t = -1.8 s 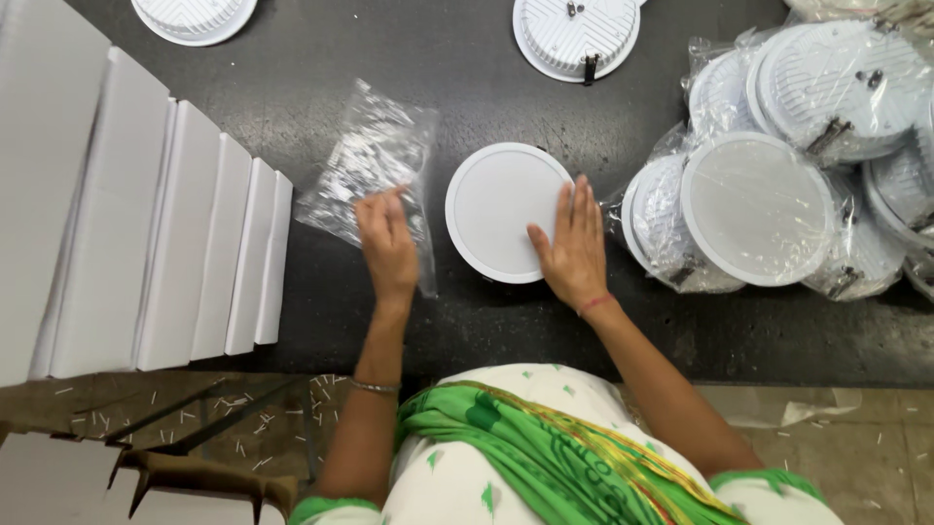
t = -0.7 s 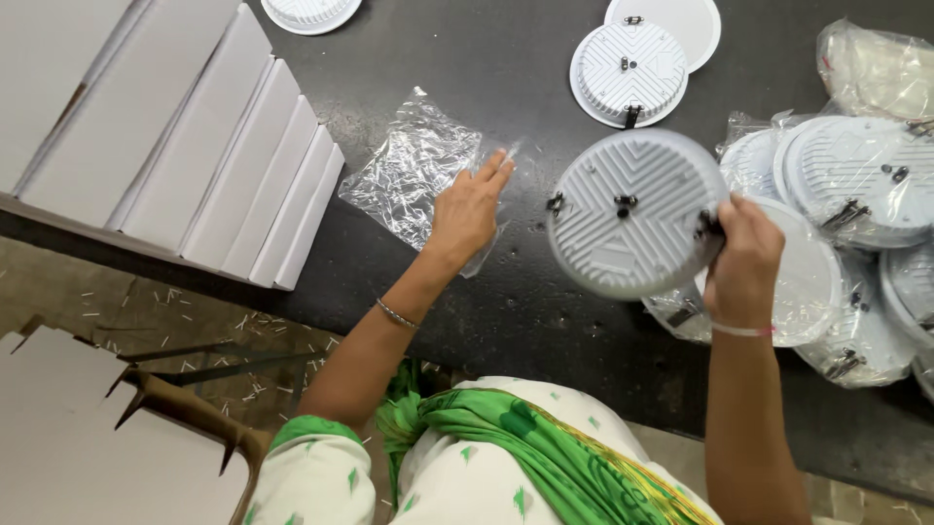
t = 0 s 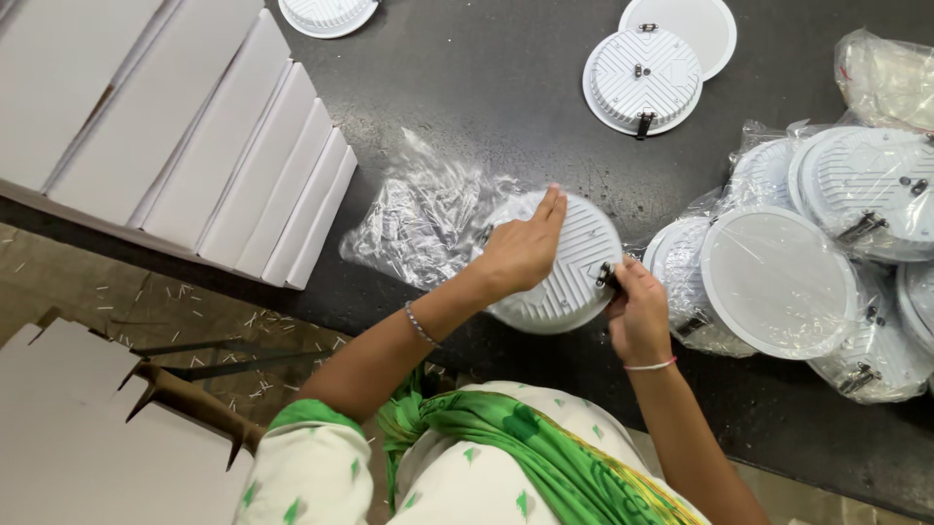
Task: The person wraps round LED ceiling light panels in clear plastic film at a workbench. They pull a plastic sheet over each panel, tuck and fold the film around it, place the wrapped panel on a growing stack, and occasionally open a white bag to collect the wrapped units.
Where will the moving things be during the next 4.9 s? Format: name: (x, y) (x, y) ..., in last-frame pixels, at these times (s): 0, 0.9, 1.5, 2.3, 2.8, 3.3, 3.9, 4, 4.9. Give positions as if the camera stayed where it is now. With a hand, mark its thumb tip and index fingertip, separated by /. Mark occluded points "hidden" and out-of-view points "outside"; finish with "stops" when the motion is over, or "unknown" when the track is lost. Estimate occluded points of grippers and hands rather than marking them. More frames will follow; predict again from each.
round white LED panel: (552, 262) (520, 249) (519, 246) (509, 321) (512, 339) (503, 340) (510, 338) (515, 337) (781, 271)
clear plastic bag: (430, 219) (523, 252) (522, 212) (512, 302) (516, 317) (509, 323) (511, 331) (516, 330) (781, 271)
left hand: (537, 242)/(558, 194) (516, 356)/(542, 265) (457, 203)/(495, 214) (513, 247)/(508, 233) (523, 265)/(513, 247) (528, 299)/(531, 222) (497, 289)/(519, 283) (506, 296)/(519, 283) (550, 194)/(548, 177)
right hand: (623, 264)/(609, 247) (583, 263)/(575, 245) (694, 191)/(677, 176) (552, 273)/(532, 261) (540, 269)/(526, 251) (541, 275)/(531, 258) (536, 275)/(536, 271) (536, 278)/(537, 274) (765, 359)/(768, 317)

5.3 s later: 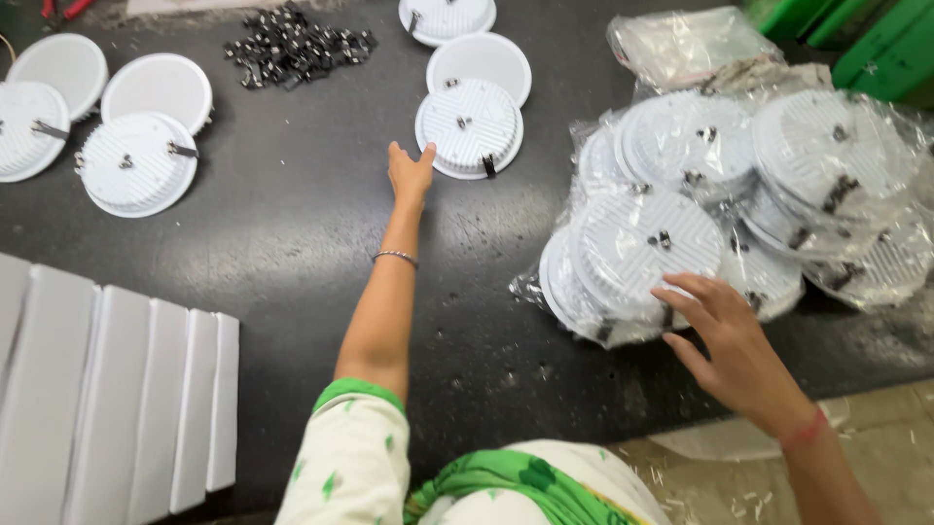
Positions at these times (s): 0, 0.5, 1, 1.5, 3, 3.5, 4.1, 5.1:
round white LED panel: (468, 128) (461, 128) (352, 266) (355, 304) (354, 333) stops
round white LED panel: (480, 67) (480, 67) (480, 77) (457, 174) (442, 202) (457, 200) stops
left hand: (435, 139)/(392, 135) (440, 118)/(434, 115) (374, 325)/(383, 306) (345, 366)/(326, 355) (373, 216)/(395, 216) (415, 222)/(411, 218) (405, 220)/(376, 200) outside
right hand: (671, 336)/(661, 292) (507, 268)/(496, 253) (501, 98)/(496, 105) (476, 207)/(473, 203) (437, 265)/(427, 230) (409, 200)/(405, 161) (463, 326)/(499, 285) outside

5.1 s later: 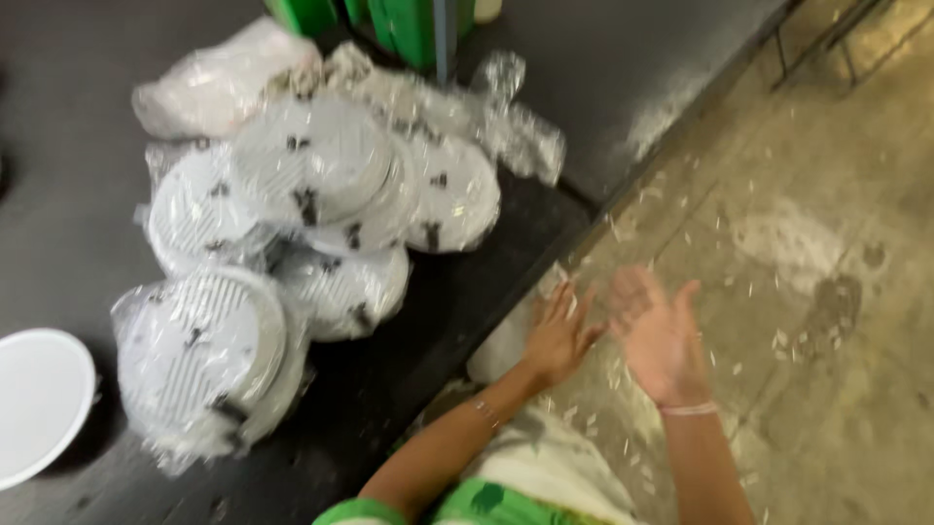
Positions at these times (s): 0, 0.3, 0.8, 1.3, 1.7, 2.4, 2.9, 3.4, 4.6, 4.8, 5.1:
round white LED panel: outside outside outside outside outside outside outside outside (199, 440) (266, 472) (270, 461)
clear plastic bag: (518, 124) (518, 124) (505, 115) (571, 64) (498, 151) outside outside outside outside outside outside
left hand: (602, 333)/(600, 292) (549, 265)/(554, 234) (536, 236)/(538, 205) (519, 158)/(489, 134) (421, 261)/(397, 225) outside outside outside outside outside outside
right hand: (689, 280)/(625, 263) (623, 143)/(616, 130) (515, 70)/(517, 67) (629, 37)/(633, 31) (535, 104)/(530, 84) outside outside outside (225, 346)/(255, 352) (311, 385)/(306, 387) (333, 395)/(323, 399)

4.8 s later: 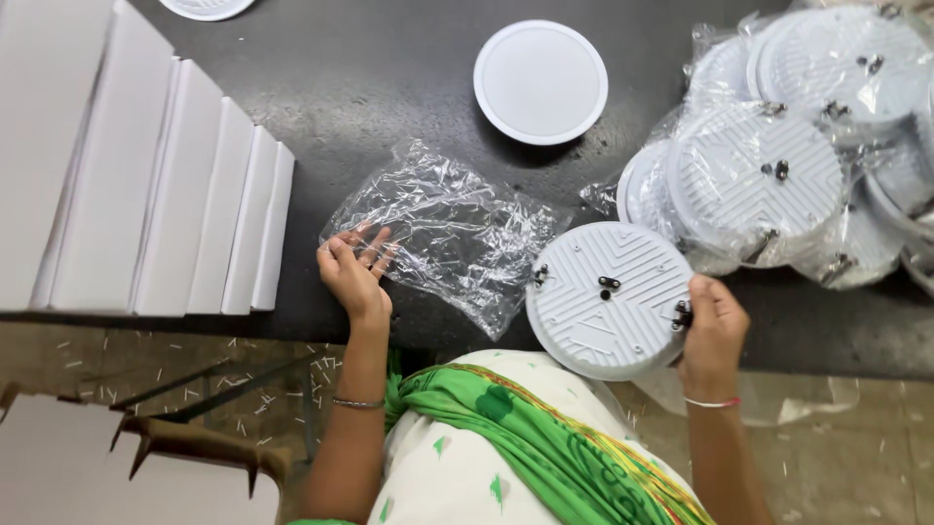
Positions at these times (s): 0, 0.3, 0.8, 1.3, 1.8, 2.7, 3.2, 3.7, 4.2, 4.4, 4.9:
round white LED panel: (611, 299) (577, 285) (518, 240) (426, 197) (399, 178) (513, 298) (524, 307) (511, 310) (522, 313) (521, 324) (790, 137)
clear plastic bag: (445, 233) (445, 220) (471, 221) (430, 207) (410, 189) (509, 273) (524, 288) (513, 298) (522, 307) (524, 317) (786, 135)
left hand: (334, 240)/(348, 236) (344, 232)/(355, 230) (372, 222)/(367, 216) (369, 220)/(297, 191) (441, 230)/(450, 200) (483, 224)/(478, 219) (517, 232)/(501, 210) (510, 248)/(522, 227) (466, 276)/(499, 256) (465, 278)/(499, 259) (454, 238)/(454, 201)
right hand: (701, 278)/(685, 273) (660, 290)/(643, 284) (596, 244)/(582, 241) (493, 200)/(483, 193) (466, 176)/(458, 176) (531, 246)/(513, 230) (516, 240)/(513, 236) (524, 246)/(518, 249) (518, 262)/(505, 251) (516, 283)/(509, 256) (855, 200)/(847, 187)

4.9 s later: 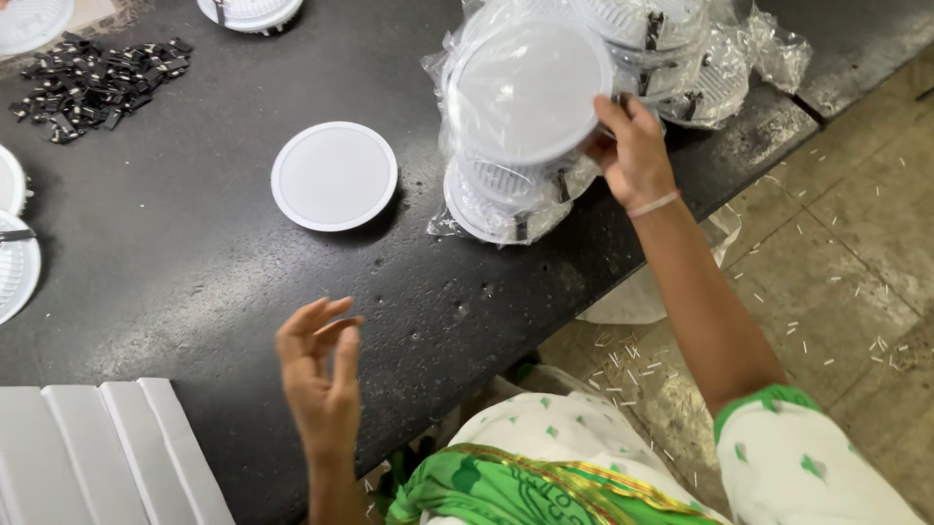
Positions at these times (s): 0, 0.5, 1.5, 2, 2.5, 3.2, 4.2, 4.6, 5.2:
round white LED panel: (528, 90) (548, 67) stops
round white LED panel: (334, 175) (334, 175) (334, 175) (334, 175) (334, 175) (334, 175) (334, 175) (334, 175) (353, 167)
clear plastic bag: (525, 90) (547, 67) stops
clear plastic bag: (776, 51) (776, 51) outside (626, 171) (366, 334) (365, 315) (352, 348) (329, 351) (328, 358)
left hand: (348, 332)/(326, 304) (527, 279)/(527, 262) (692, 195)/(686, 182) (559, 212)/(561, 207) (363, 414)/(326, 424) (405, 341)/(395, 329) (263, 411)/(258, 412) (313, 309)/(253, 306) (307, 215)/(328, 208)
right hand: (600, 101)/(593, 95) (729, 104)/(724, 98) outside/(930, 31) (673, 118)/(629, 120) (398, 230)/(401, 236) (448, 352)/(430, 342) (411, 340)/(376, 299) (415, 295)/(399, 274) (351, 231)/(323, 208)

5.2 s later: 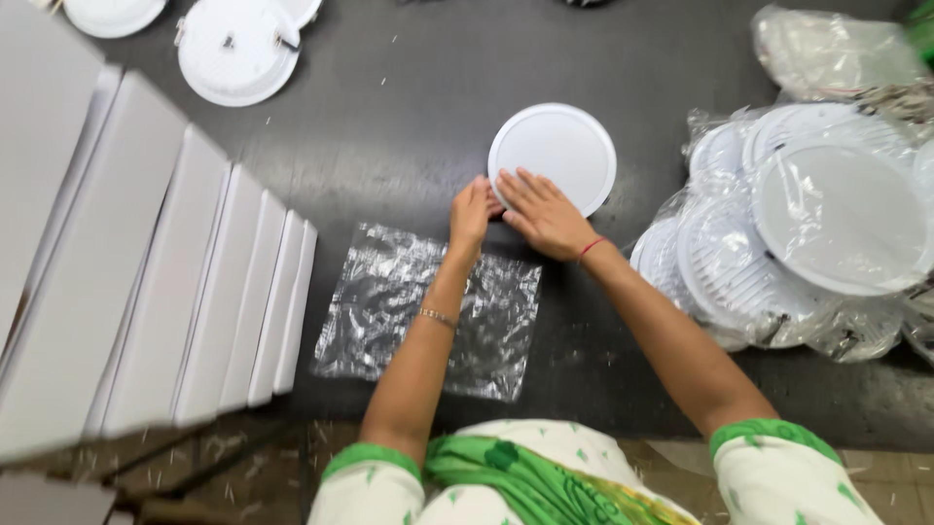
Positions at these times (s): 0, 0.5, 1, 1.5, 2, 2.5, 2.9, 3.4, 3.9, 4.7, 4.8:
round white LED panel: (552, 162) (546, 169) (548, 159) (619, 255) (578, 315) (553, 334) (526, 320) (494, 297) (484, 283) (420, 277) (422, 280)
clear plastic bag: (428, 312) (428, 312) (428, 312) (408, 315) (444, 301) (471, 303) (463, 298) (451, 273) (440, 250) (425, 295) (434, 286)
left hand: (480, 173)/(498, 177) (498, 197)/(492, 194) (533, 247)/(500, 228) (495, 295)/(502, 264) (536, 319)/(562, 269) (562, 326)/(599, 273) (572, 330)/(591, 278) (529, 338)/(552, 291) (444, 342)/(437, 337) (485, 314)/(475, 275) (470, 255)/(447, 205)
right hand: (509, 214)/(500, 178) (552, 139)/(583, 109) (594, 159)/(609, 170) (685, 256)/(702, 263) (636, 315)/(647, 319) (613, 315)/(619, 316) (586, 322)/(584, 295) (559, 300)/(552, 276) (544, 290)/(541, 262) (479, 276)/(471, 250) (477, 274)/(468, 250)

